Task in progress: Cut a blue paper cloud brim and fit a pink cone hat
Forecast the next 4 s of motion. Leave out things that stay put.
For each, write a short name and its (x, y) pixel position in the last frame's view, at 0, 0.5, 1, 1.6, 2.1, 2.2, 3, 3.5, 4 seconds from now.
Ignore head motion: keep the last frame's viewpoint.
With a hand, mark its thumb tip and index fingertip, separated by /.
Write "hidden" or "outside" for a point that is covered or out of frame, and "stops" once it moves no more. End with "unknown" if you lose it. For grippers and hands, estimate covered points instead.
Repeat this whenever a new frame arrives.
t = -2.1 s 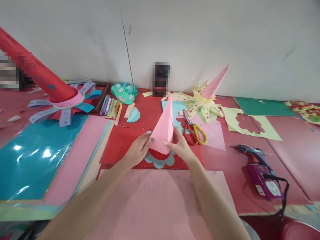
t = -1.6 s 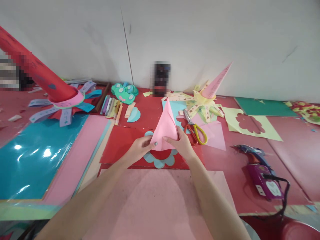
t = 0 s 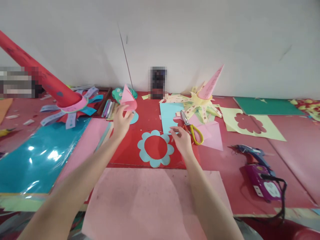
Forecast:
blue scalloped paper ring: (155, 148) (156, 149) (151, 150) (151, 157) (154, 131) (164, 106) (138, 102) (138, 102) (181, 93)
left hand: (132, 113)/(130, 107) (143, 126)/(144, 122) (141, 127)/(144, 123) stops
right hand: (171, 130)/(170, 128) (165, 139)/(166, 138) (165, 139)/(166, 138) (163, 145)/(163, 144) (167, 124)/(168, 120) (178, 105)/(183, 103) (170, 107)/(169, 108) (142, 116)/(140, 114) (183, 98)/(182, 97)

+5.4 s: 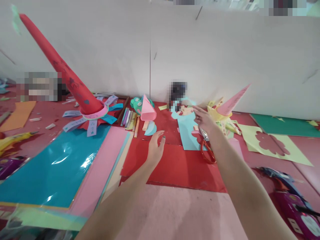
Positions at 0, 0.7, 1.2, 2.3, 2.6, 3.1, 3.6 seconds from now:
blue scalloped paper ring: (183, 109) (172, 129) (171, 131) (168, 130) (168, 132) (167, 132) (168, 135)
left hand: (163, 137)/(164, 132) (169, 136)/(162, 126) (169, 137)/(161, 125) (160, 135)/(160, 130) (161, 134)/(162, 131) (160, 133)/(162, 134) (157, 132)/(160, 135)
right hand: (194, 110)/(192, 106) (181, 123)/(178, 118) (178, 123)/(179, 117) (181, 124)/(179, 122) (180, 124)/(180, 123) (180, 124)/(182, 126) (179, 125)/(180, 124)

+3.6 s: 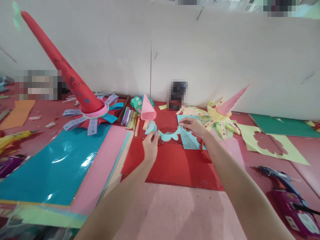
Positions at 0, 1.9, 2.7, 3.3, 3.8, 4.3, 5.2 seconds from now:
blue scalloped paper ring: (169, 134) hidden (202, 114) stops
light blue paper sheet with scalloped cutout: (190, 135) (190, 135) (194, 131) (202, 129) (188, 134) (192, 134) (185, 128)
left hand: (158, 131)/(160, 134) (156, 130)/(158, 130) (156, 129)/(159, 130) (164, 131)/(164, 130) (160, 132)/(159, 129) (163, 137)/(167, 132) (160, 137)/(167, 129)

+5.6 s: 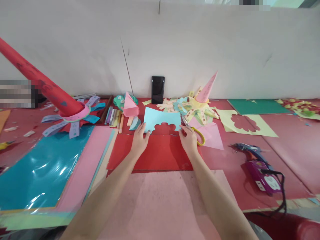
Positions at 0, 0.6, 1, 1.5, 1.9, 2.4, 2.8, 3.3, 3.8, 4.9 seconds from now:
plain pink paper cone: (130, 106) (130, 106) (130, 106) (130, 106) (130, 106) (130, 106) (130, 105) (153, 104) (174, 123) (173, 129)
left hand: (149, 131)/(148, 122) (153, 137)/(152, 129) (153, 137)/(153, 130) (152, 137)/(154, 131) (151, 137)/(154, 131) (148, 131)/(146, 122) (135, 117)/(133, 110) (151, 126)/(150, 111) (162, 145)/(168, 136) (158, 136)/(157, 139)
right hand: (181, 129)/(178, 126) (175, 134)/(173, 132) (172, 134)/(170, 132) (167, 137)/(165, 133) (167, 137)/(165, 133) (167, 137)/(165, 133) (167, 136)/(165, 133) (177, 129)/(171, 127) (178, 129)/(173, 122) (170, 137)/(170, 126)

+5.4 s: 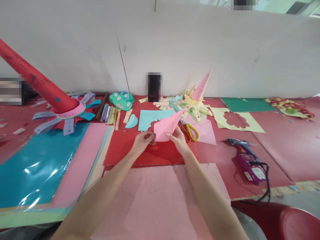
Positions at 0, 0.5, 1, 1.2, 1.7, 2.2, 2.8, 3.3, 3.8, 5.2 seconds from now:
plain pink paper cone: (167, 127) (164, 129) (158, 135) (159, 135) (159, 134) (155, 133) (145, 124) (152, 125) (160, 119) hidden
scissors with red and yellow handles: (187, 130) (187, 130) (187, 130) (185, 128) (185, 127) (185, 127) (186, 121) (180, 130) (186, 130) hidden
left hand: (155, 134)/(154, 137) (148, 131)/(149, 124) (162, 142)/(154, 122) (162, 143)/(155, 122) (174, 119)/(177, 116) (170, 121)/(172, 124) (142, 97)/(145, 103) (144, 99)/(150, 102) (153, 104)/(154, 102) unknown
right hand: (166, 133)/(166, 123) (163, 136)/(162, 126) (184, 125)/(178, 125) (189, 128)/(191, 129) (186, 132)/(191, 130) (186, 133)/(190, 130) (182, 128)/(185, 125) (167, 131)/(172, 134) (173, 128)/(179, 130) unknown

